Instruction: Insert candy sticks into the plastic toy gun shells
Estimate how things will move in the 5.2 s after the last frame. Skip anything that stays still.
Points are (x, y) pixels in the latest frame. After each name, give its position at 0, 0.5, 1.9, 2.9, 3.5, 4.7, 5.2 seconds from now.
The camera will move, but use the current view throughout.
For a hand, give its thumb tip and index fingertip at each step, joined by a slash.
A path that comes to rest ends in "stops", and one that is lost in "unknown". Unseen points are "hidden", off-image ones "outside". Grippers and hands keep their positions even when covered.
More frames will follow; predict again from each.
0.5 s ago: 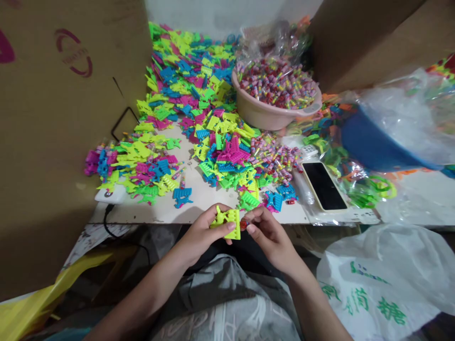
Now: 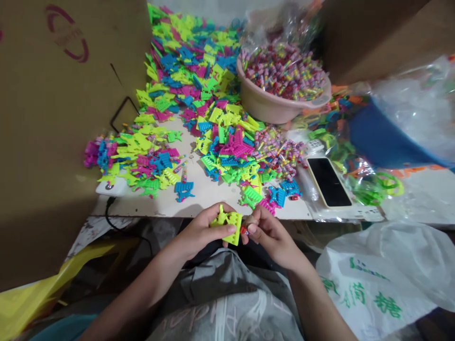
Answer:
yellow toy gun shell: (228, 225) (230, 242) (230, 236) hidden hidden (172, 181) (172, 181)
wrapped candy stick: (245, 230) (246, 253) (246, 246) hidden hidden hidden hidden
wrapped candy stick: hidden hidden hidden hidden (296, 185) (252, 219) (249, 220)
left hand: (240, 227)/(233, 220) (246, 247)/(238, 237) (243, 241)/(236, 232) (175, 187)/(187, 179) (209, 164)/(204, 154) (238, 212)/(226, 198) (233, 215)/(228, 214)
right hand: (248, 224)/(253, 231) (249, 245)/(253, 251) (250, 240)/(256, 245) (292, 177)/(293, 173) (291, 182)/(297, 185) (248, 221)/(247, 215) (251, 226)/(246, 226)

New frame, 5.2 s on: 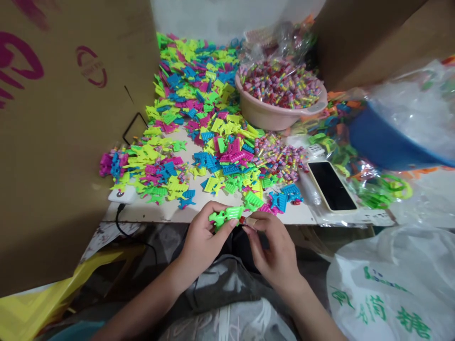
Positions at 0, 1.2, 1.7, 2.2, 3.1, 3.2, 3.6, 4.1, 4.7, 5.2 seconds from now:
green toy gun shell: (227, 216) (228, 238) (238, 258) (240, 261) (220, 262) (216, 260) (222, 261) (221, 268) (219, 261) (222, 270)
wrapped candy stick: (248, 223) (250, 237) (253, 250) (254, 255) (244, 253) (241, 250) (247, 255) (246, 263) (249, 265) (243, 267)
left hand: (233, 218)/(228, 217) (230, 236)/(234, 238) (236, 259)/(238, 264) (235, 264)/(239, 269) (221, 254)/(225, 263) (220, 249)/(221, 257) (226, 256)/(226, 261) (224, 262)/(227, 266) (222, 256)/(229, 256) (226, 259)/(233, 267)
right hand: (250, 229)/(245, 228) (246, 239)/(245, 245) (253, 255)/(248, 247) (253, 260)/(250, 251) (242, 257)/(241, 263) (240, 255)/(237, 257) (249, 260)/(245, 263) (250, 268)/(247, 276) (247, 269)/(245, 273) (252, 274)/(239, 272)

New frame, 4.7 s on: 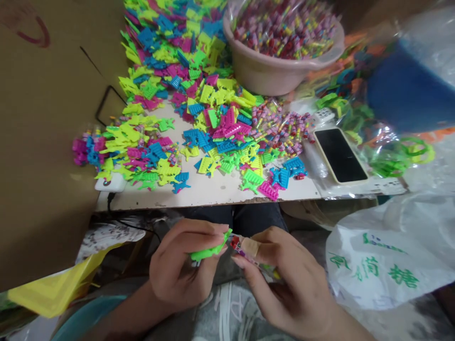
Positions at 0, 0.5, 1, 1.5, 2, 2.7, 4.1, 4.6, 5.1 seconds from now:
green toy gun shell: (212, 250) (214, 261) (219, 270) (212, 273) (210, 262) (208, 248) (214, 243) (226, 255) (227, 258)
wrapped candy stick: (245, 253) (238, 256) (240, 260) (235, 265) (241, 263) (245, 249) (241, 241) (241, 245) (241, 247)
left hand: (216, 243)/(222, 245) (220, 247)/(226, 258) (228, 256)/(231, 269) (228, 263)/(230, 275) unknown
right hand: (244, 257)/(241, 263) (250, 263)/(233, 263) (254, 262)/(233, 269) (250, 274)/(232, 272) (242, 268)/(239, 274) (237, 253)/(244, 257) (249, 247)/(244, 254) (232, 269)/(239, 256) (229, 276)/(240, 254)

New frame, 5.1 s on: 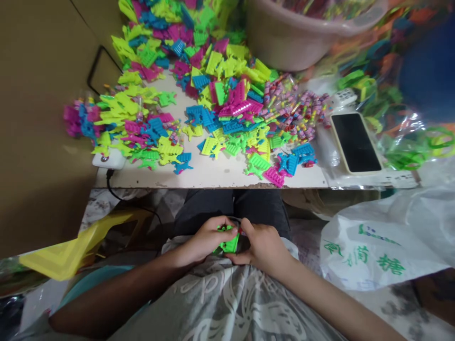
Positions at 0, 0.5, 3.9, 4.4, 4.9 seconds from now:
left hand: (241, 232)/(233, 234) (240, 234)/(229, 239) (230, 96)/(238, 54) (219, 148)/(211, 120) (220, 146)/(217, 118)

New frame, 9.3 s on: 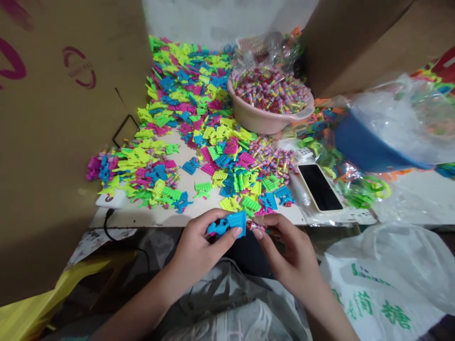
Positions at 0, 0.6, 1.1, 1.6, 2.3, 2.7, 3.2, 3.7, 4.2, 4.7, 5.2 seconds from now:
blue toy gun shell: (230, 225) (231, 239) (224, 235) (223, 229) (230, 250) (228, 255) (218, 257) (217, 261) (184, 210) (131, 158) (125, 158)
wrapped candy stick: (257, 227) (251, 234) (243, 236) (248, 231) (252, 242) (250, 253) (239, 252) (238, 262) (207, 204) hidden hidden
left hand: (238, 228)/(237, 225) (235, 237)/(237, 241) (231, 236)/(227, 240) (230, 230)/(229, 228) (231, 242)/(240, 247) (230, 247)/(238, 255) (228, 246)/(233, 249) (232, 256)/(234, 261) (189, 207)/(194, 198) (137, 159)/(136, 145) (200, 163)/(200, 155)
right hand: (257, 231)/(253, 227) (249, 236)/(254, 245) (243, 234)/(248, 243) (247, 235)/(248, 239) (258, 252)/(250, 248) (263, 261)/(250, 268) (251, 262)/(236, 266) (252, 263)/(245, 280) (263, 210)/(258, 208) (273, 211)/(270, 212) (298, 191)/(293, 187)

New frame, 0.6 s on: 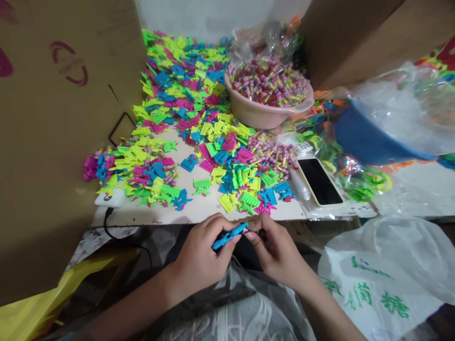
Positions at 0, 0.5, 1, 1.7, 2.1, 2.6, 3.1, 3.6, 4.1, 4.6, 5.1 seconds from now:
blue toy gun shell: (230, 236) (223, 231) (222, 226) (228, 246) (227, 252) (216, 254) (216, 258) (182, 208) (127, 157) (122, 157) (122, 157)
wrapped candy stick: (250, 230) (242, 232) (247, 227) (251, 238) (249, 249) (237, 248) (236, 259) (205, 201) hidden hidden hidden
blue toy gun shell: (189, 163) (189, 163) (189, 163) (189, 163) (189, 163) (189, 163) (189, 163) (189, 163) (189, 163) (196, 157) (209, 212)
left hand: (234, 234)/(235, 237) (230, 233)/(226, 237) (229, 227)/(228, 225) (229, 239)/(238, 244) (228, 243)/(236, 251) (226, 243)/(231, 245) (230, 253)/(232, 258) (187, 205)/(192, 196) (134, 158)/(132, 144) (198, 160)/(198, 153) (210, 198)/(205, 201)
right hand: (247, 232)/(253, 241) (241, 231)/(247, 240) (246, 231)/(247, 236) (256, 248)/(249, 245) (262, 257)/(248, 264) (249, 258)/(234, 262) (250, 259)/(243, 276) (261, 206)/(257, 204) (272, 206)/(269, 208) (298, 186)/(292, 182) (284, 173)/(284, 173)

